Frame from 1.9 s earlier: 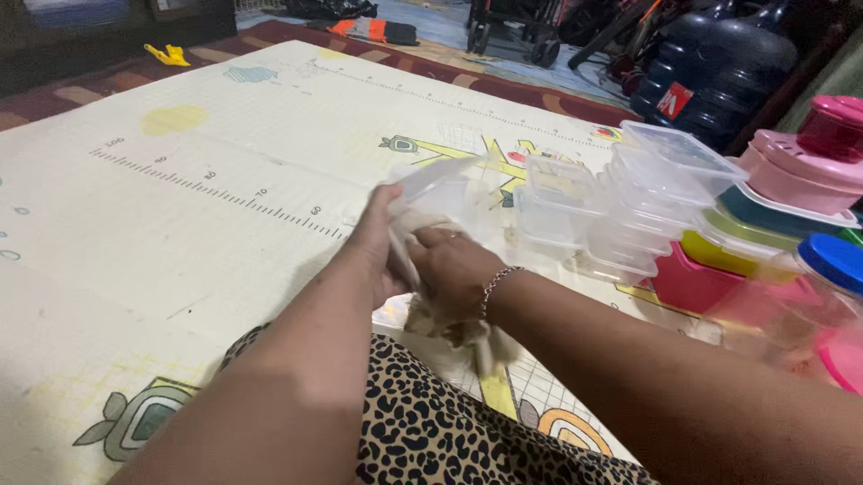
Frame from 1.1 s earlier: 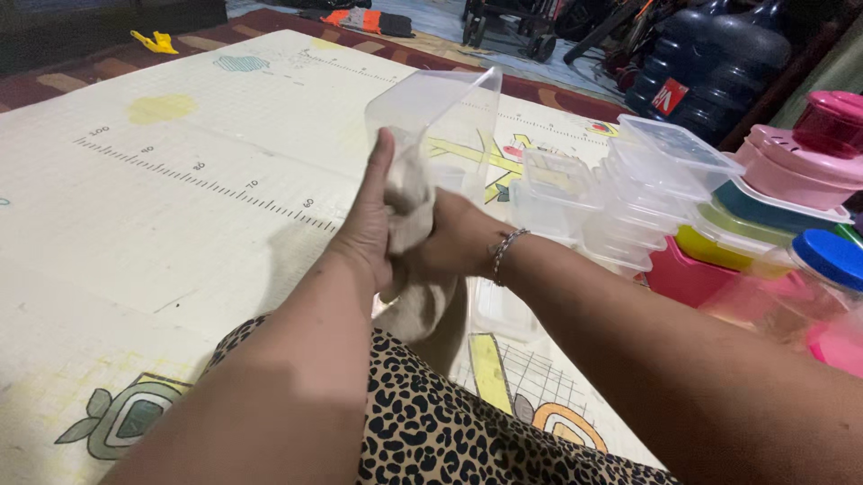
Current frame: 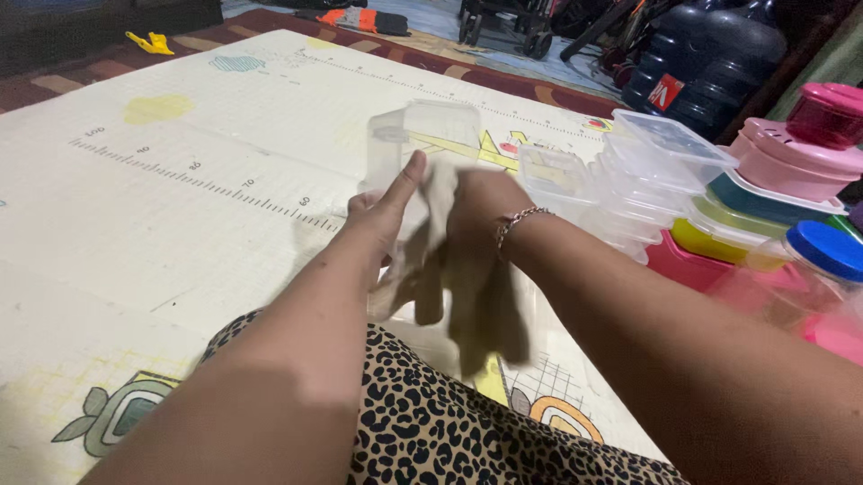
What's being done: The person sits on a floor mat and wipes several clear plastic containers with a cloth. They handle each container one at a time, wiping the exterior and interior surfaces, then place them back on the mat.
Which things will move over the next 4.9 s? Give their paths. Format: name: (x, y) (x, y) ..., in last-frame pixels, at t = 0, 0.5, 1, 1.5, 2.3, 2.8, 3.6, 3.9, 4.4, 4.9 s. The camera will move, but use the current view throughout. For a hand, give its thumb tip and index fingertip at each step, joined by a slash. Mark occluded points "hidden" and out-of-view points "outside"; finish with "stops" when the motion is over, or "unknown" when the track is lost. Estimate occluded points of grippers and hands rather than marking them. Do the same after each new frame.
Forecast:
clear rectangular plastic container: (423, 168) (451, 158) (429, 156) (537, 307) (564, 315) (565, 266) (582, 281) (608, 299) (626, 331) (601, 360)
beige cloth: (461, 276) (440, 286) (654, 407) outside stops
clear rectangular plastic lid: hidden hidden hidden hidden (628, 314) (589, 259) (587, 276) (609, 293) (633, 328) (606, 361)
left hand: (428, 160)/(377, 197) (446, 181)/(400, 179) (433, 158)/(392, 172) (553, 259)/(525, 281) (557, 276)/(513, 302) (567, 267)/(497, 265) (561, 269)/(538, 272) (577, 276)/(551, 291) (583, 284)/(553, 300) (550, 254)/(556, 273)
right hand: (453, 238)/(463, 205) (426, 257)/(415, 231) (512, 253)/(527, 219) (679, 358)/(699, 365) (668, 305)/(662, 315) (589, 341)/(590, 297) (648, 314)/(624, 310) (698, 299)/(630, 306) (742, 290)/(673, 289) (669, 271)/(615, 280)

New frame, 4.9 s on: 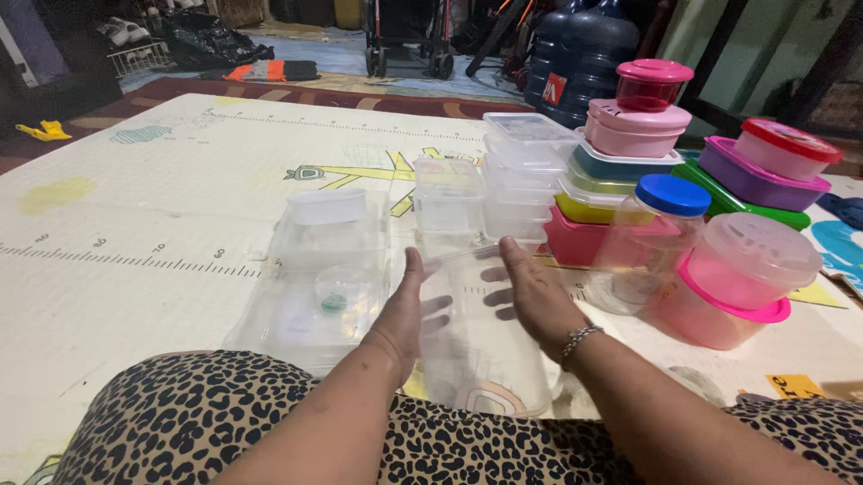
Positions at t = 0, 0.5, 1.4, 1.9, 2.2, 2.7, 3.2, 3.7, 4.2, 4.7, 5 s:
clear rectangular plastic container: (481, 330) (460, 336) (454, 342) (455, 342) (430, 302) (434, 259) (379, 252) (376, 254) (416, 198) (432, 156) (432, 150)
clear rectangular plastic lid: (485, 330) (462, 333) (456, 338) (457, 338) (432, 295) (434, 254) (381, 244) (377, 246) (414, 181) (430, 139) (431, 136)
left hand: (411, 248)/(440, 264) (421, 248)/(431, 267) (464, 279)/(457, 282) (460, 280)/(452, 281) (363, 248)/(376, 268) (419, 251)/(399, 261) (357, 259)/(352, 270) (353, 259)/(350, 273) (398, 273)/(380, 285) (430, 320)/(408, 301) (425, 341)/(409, 315)
right hand: (511, 240)/(486, 259) (478, 244)/(474, 257) (473, 272)/(462, 277) (472, 275)/(474, 274) (475, 276)/(472, 296) (504, 242)/(480, 265) (453, 262)/(456, 277) (446, 268)/(447, 275) (459, 227)/(458, 237) (456, 149)/(451, 156) (453, 161)/(448, 166)

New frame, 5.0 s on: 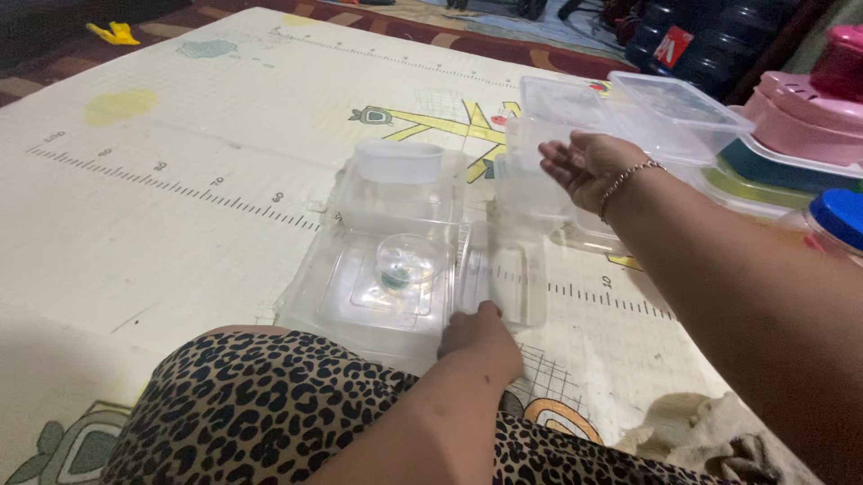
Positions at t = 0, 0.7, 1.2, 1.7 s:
clear rectangular plastic container: (566, 124) (616, 141) stops
beige cloth: (694, 434) (683, 436) (683, 389) (743, 362)
clear rectangular plastic lid: (569, 104) (626, 116) stops
small clear plastic lid: (504, 278) (509, 300) (540, 260) (563, 235)
left hand: (508, 356)/(489, 317) (513, 349)/(525, 346) (561, 328)/(560, 331) (588, 300)/(602, 273)
right hand: (574, 138)/(565, 142) (727, 475)/(715, 423) (765, 362)/(767, 329) (856, 304)/(846, 284)

